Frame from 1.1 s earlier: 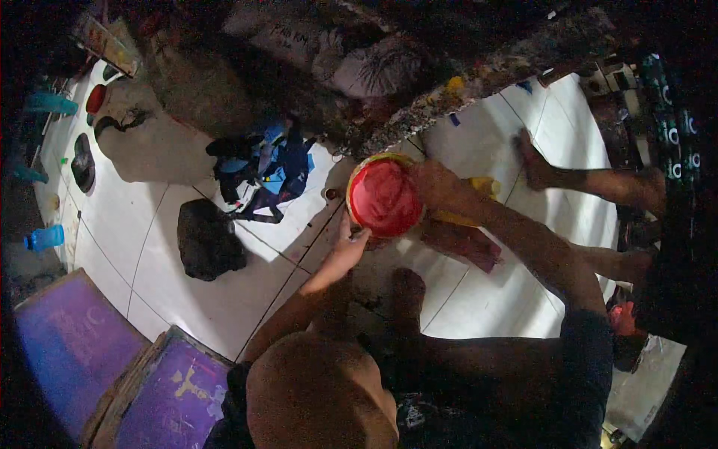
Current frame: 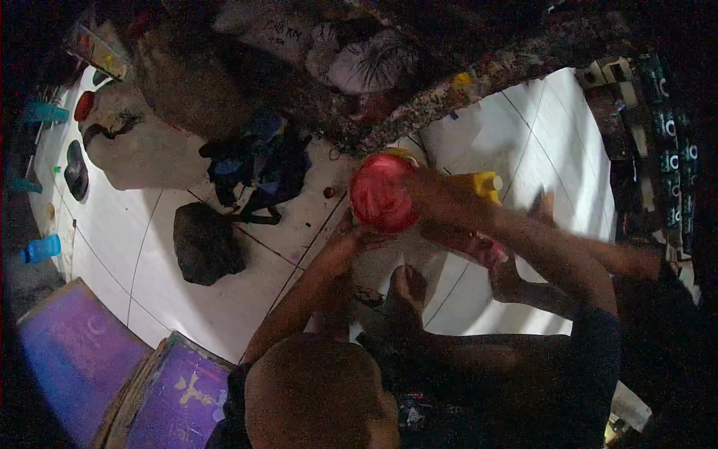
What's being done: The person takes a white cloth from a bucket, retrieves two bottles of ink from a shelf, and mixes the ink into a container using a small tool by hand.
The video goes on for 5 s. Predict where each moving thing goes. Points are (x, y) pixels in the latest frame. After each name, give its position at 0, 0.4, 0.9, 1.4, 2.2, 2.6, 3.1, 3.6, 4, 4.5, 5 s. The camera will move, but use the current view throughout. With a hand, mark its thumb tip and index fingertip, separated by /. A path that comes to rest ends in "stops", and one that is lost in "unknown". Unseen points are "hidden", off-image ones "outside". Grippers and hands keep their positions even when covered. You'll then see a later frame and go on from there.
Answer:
small stirring tool: (402, 185) hidden hidden hidden (409, 202) (411, 196) (414, 189) (416, 182) (406, 173) (398, 184) (403, 186)
left hand: (375, 220)/(375, 200) (370, 232)/(367, 213) (392, 242)/(397, 243) (401, 247)/(408, 247) (392, 246)/(393, 229) (396, 242)/(397, 226) (396, 243)/(396, 227) (394, 236)/(395, 221) (394, 237)/(394, 222) (385, 233)/(390, 223) (384, 223)/(396, 218)
right hand: (416, 205)/(410, 197) (423, 246)/(419, 237) (427, 223)/(423, 210) (395, 226)/(393, 233) (407, 209)/(406, 203) (417, 195)/(415, 187) (423, 190)/(420, 185) (411, 201)/(407, 192) (418, 197)/(413, 185) (414, 192)/(410, 184) (416, 216)/(413, 205)

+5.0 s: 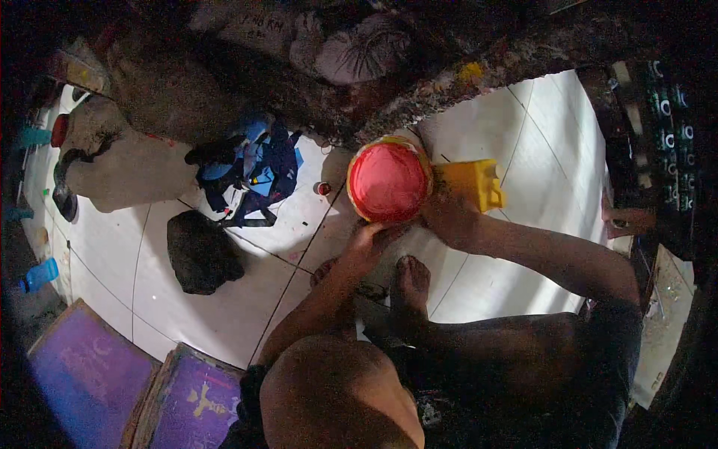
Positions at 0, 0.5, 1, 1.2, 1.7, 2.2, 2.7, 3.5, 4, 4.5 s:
left hand: (388, 216)/(400, 210) (359, 193)/(392, 186) (365, 196)/(388, 185) (358, 195)/(389, 185) (359, 196)/(384, 182) (357, 193)/(389, 181) (356, 195)/(384, 183) (352, 198)/(385, 185) (356, 196)/(394, 186) (357, 192)/(392, 176)
right hand: (421, 208)/(417, 197) (424, 191)/(422, 184) (417, 175)/(420, 169) (416, 181)/(417, 175) (417, 178)/(418, 171) (418, 171)/(422, 164) (417, 189)/(415, 179) (422, 176)/(423, 168) (425, 185)/(423, 175) (425, 158)/(411, 149)

